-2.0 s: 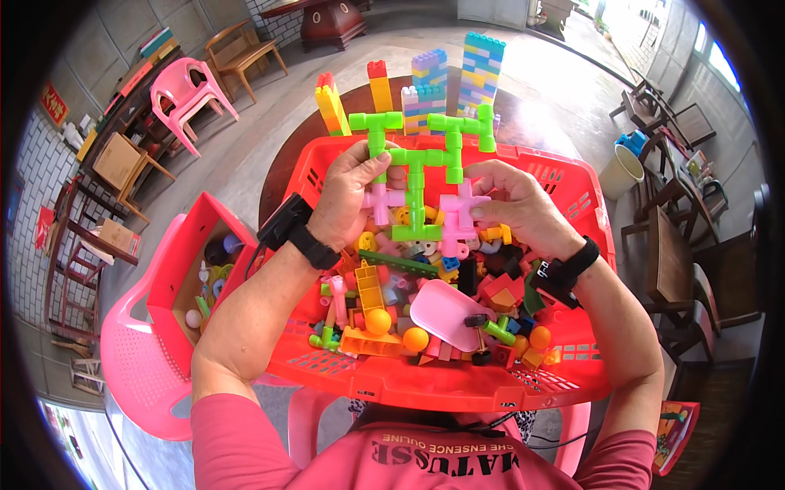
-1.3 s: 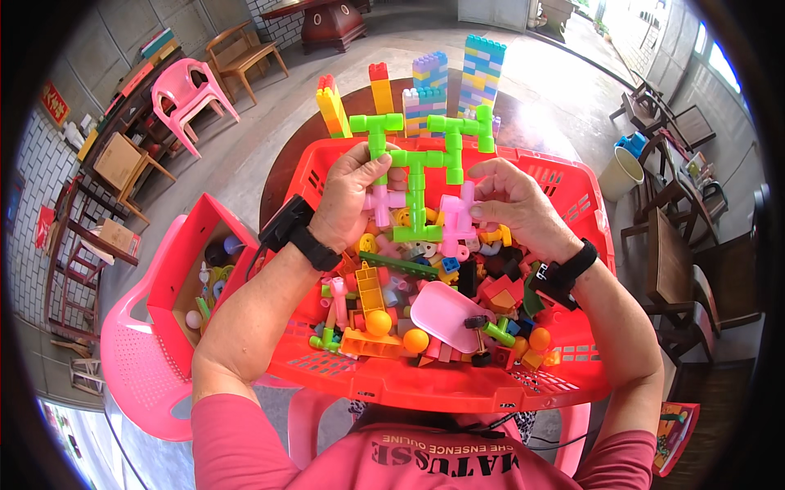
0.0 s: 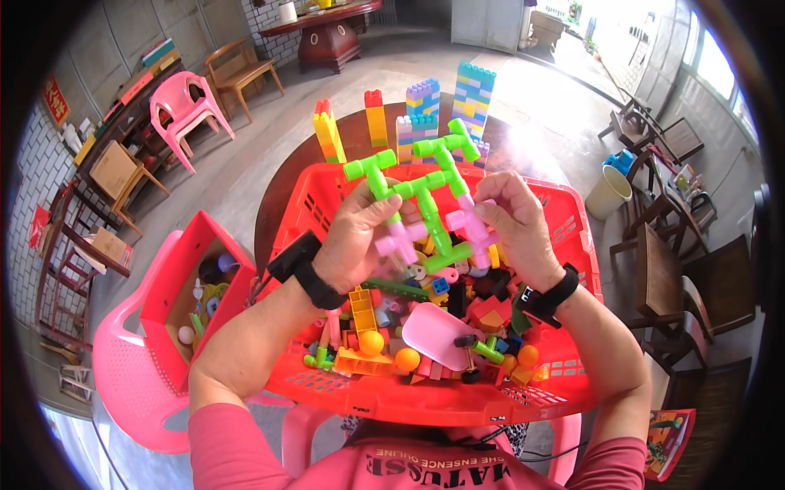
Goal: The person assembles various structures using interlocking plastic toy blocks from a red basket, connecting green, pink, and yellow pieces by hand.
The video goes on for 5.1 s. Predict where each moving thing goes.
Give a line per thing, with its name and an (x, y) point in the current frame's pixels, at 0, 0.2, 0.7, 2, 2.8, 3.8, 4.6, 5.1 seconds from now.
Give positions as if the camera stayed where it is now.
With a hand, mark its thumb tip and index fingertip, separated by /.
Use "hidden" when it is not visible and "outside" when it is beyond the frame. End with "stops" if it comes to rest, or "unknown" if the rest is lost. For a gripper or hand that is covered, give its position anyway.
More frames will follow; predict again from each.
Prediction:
green and pink pipe assembly: (426, 202) (427, 203) (439, 195) (424, 277) (421, 271) (422, 281) (421, 220) (419, 221)
left hand: (395, 196)/(401, 185) (400, 204)/(406, 184) (420, 239)/(423, 243) (435, 260)/(427, 241) (430, 246)/(415, 235) (431, 261)/(423, 248) (388, 206)/(407, 207) (394, 211)/(407, 200)
right hand: (480, 207)/(480, 195) (482, 198)/(479, 199) (489, 193)/(494, 204) (461, 238)/(458, 231) (461, 236)/(465, 232) (450, 251)/(458, 244) (497, 194)/(497, 188) (478, 218)/(485, 203)

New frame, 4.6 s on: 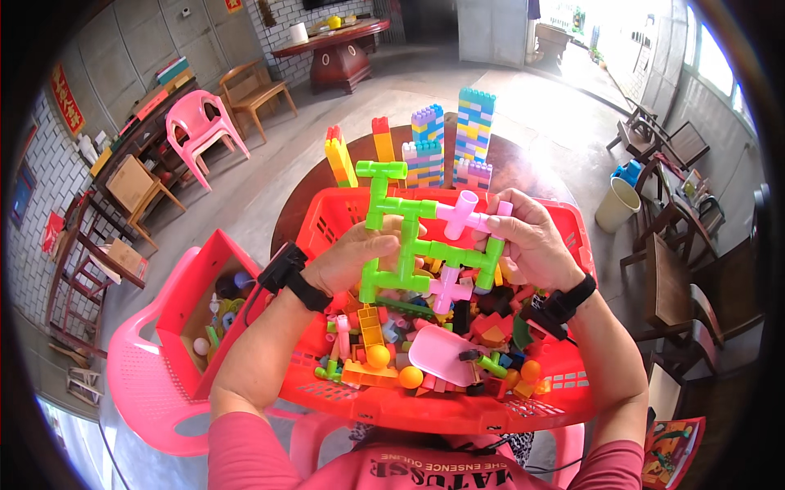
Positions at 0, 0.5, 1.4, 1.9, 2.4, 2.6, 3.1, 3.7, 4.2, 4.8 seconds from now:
green and pink pipe assembly: (423, 243) (421, 243) (433, 270) (432, 276) (441, 217) (438, 227) (442, 232) (444, 229) (450, 229) (442, 234)
left hand: (393, 229)/(411, 230) (398, 234)/(410, 223) (421, 278)/(432, 249) (416, 274)/(420, 254) (420, 250)/(419, 227) (437, 260)/(434, 252) (430, 262)/(430, 254) (404, 219)/(427, 240) (381, 205)/(434, 236) (431, 261)/(432, 243)
right hand: (493, 216)/(494, 211) (476, 239)/(483, 225) (467, 255)/(479, 262) (456, 285)/(466, 275) (474, 235)/(480, 235) (471, 248)/(482, 247) (474, 264)/(465, 245) (467, 262)/(465, 250) (471, 260)/(472, 254) (466, 259)/(463, 256)

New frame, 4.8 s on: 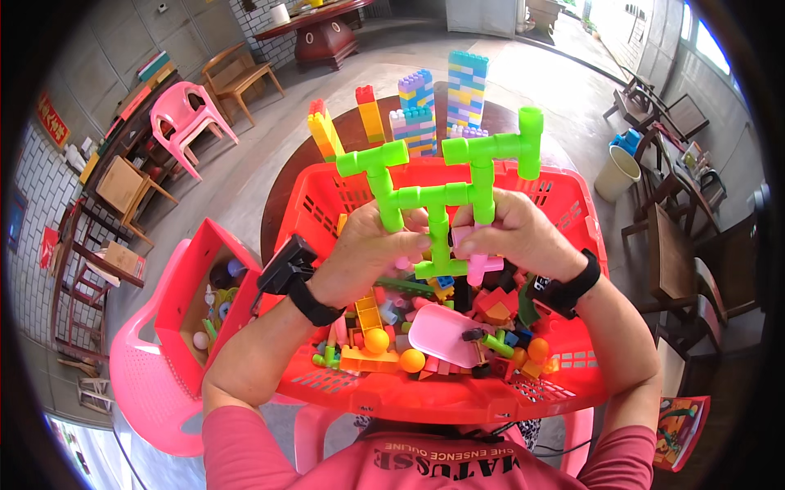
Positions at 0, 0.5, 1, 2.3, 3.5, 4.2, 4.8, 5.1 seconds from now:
green and pink pipe assembly: (437, 206) (422, 194) (440, 201) (442, 215) (441, 230) (411, 196) (434, 224) (432, 225)
left hand: (426, 236)/(426, 217) (411, 215)/(411, 208) (366, 173)/(419, 214) (431, 256)/(429, 232) (407, 200)/(423, 216) (376, 177)/(390, 173) (388, 187)/(403, 184) (393, 196)/(399, 181)
right hand: (466, 233)/(462, 229) (495, 186)/(484, 207) (463, 231)/(461, 219) (458, 252)/(462, 240) (471, 191)/(456, 213) (482, 213)/(482, 188) (488, 179)/(483, 175) (491, 178)/(482, 174)

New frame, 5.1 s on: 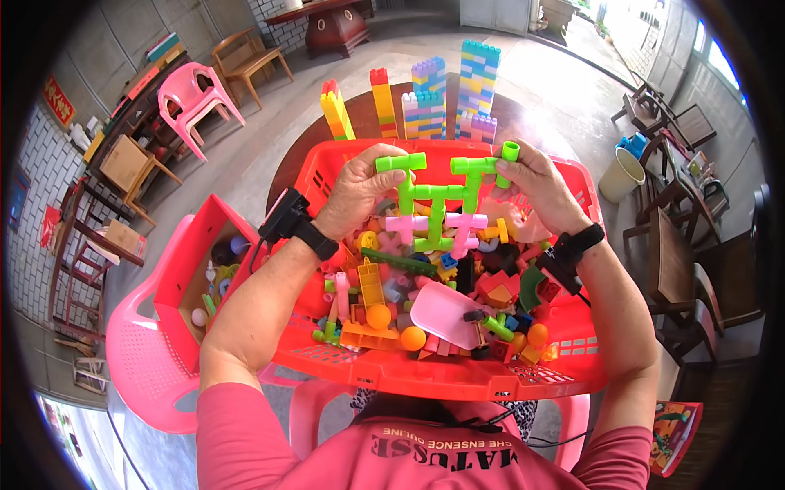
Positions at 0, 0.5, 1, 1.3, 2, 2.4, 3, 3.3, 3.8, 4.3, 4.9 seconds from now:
green and pink pipe assembly: (439, 203) (438, 204) (449, 231) (446, 229) (442, 220) (442, 192) (398, 160) (407, 171) (407, 172) (408, 159) (413, 166)
left hand: (403, 173)/(409, 159) (402, 177)/(407, 161) (431, 214)/(422, 204) (428, 208)/(419, 195) (420, 204)/(415, 173) (423, 201)/(425, 186) (385, 158)/(385, 147) (399, 172)/(396, 157) (401, 172)/(398, 153) stops
right hand: (498, 161)/(490, 158) (498, 163)/(491, 158) (482, 182)/(487, 184) (485, 180)/(489, 183) (492, 172)/(487, 171) (514, 140)/(494, 133) (469, 238)/(459, 225) (470, 256)/(458, 247) (468, 265)/(451, 245) (436, 322)/(420, 303) (440, 293)/(438, 290)

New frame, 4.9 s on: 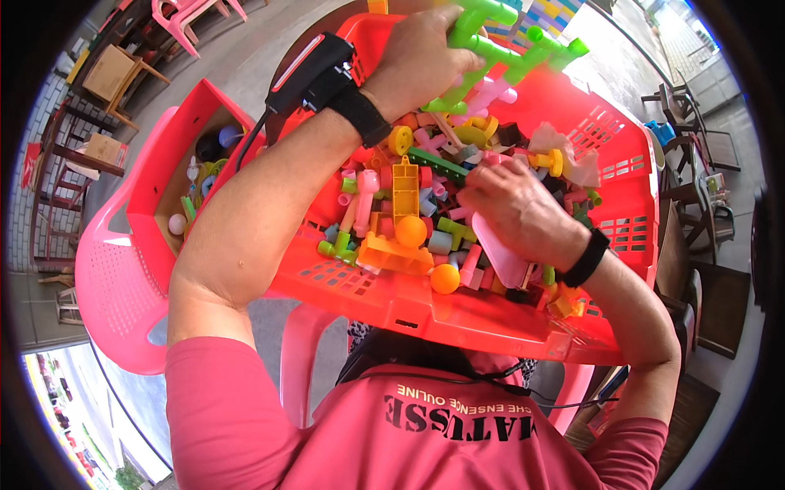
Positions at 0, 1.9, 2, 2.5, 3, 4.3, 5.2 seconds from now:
green and pink pipe assembly: (486, 61) (523, 159) (523, 158) (523, 153) (511, 149) (522, 157) (499, 176)
green T-shaped pipe piece: (456, 230) (569, 109) (570, 108) (575, 106) (614, 103) (599, 129) (566, 153)
left hand: (472, 58)/(474, 40) (518, 156)/(524, 145) (519, 157)/(526, 145) (521, 129)/(524, 113) (487, 119)/(488, 101) (540, 154)/(548, 130) (523, 180)/(520, 155)
right hand: (481, 216)/(480, 212) (588, 131)/(586, 102) (588, 130)/(587, 100) (590, 126)/(588, 100) (627, 124)/(623, 100) (601, 144)/(606, 126) (572, 176)/(582, 154)

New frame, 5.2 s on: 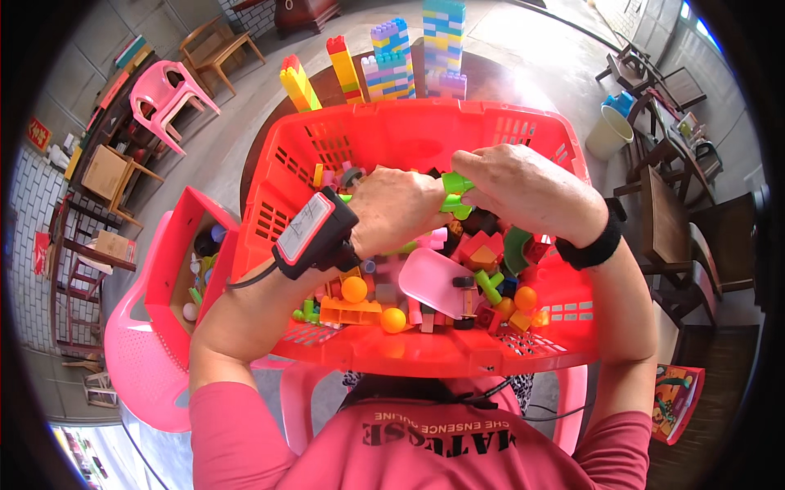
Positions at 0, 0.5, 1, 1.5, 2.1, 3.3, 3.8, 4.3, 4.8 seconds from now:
green and pink pipe assembly: (417, 223) (413, 220) (406, 219) (408, 208) (384, 202) (384, 204) (389, 204) (393, 163) (409, 186)
green T-shaped pipe piece: (457, 184) (446, 186) (438, 183) (438, 154) (421, 129) (427, 145) (424, 149) (318, 92) (337, 107)
green T-shaped pipe piece: (489, 287) (489, 287) (489, 287) (489, 287) hidden (460, 115) (455, 104) (469, 95) (451, 113)
left hand: (440, 219)/(431, 198) (433, 219)/(424, 200) (428, 214)/(419, 195) (430, 203)/(410, 177) (411, 188)/(392, 163) (372, 191)/(404, 179) (408, 189)/(410, 168) (377, 137)/(376, 135) (403, 152)/(403, 145)
right hand: (470, 202)/(473, 178) (461, 205)/(468, 178) (454, 197)/(463, 176) (437, 165)/(450, 137) (480, 280)/(480, 276) (478, 118)/(478, 107) (477, 106)/(451, 87) (490, 92)/(464, 96) (476, 120)/(446, 109)

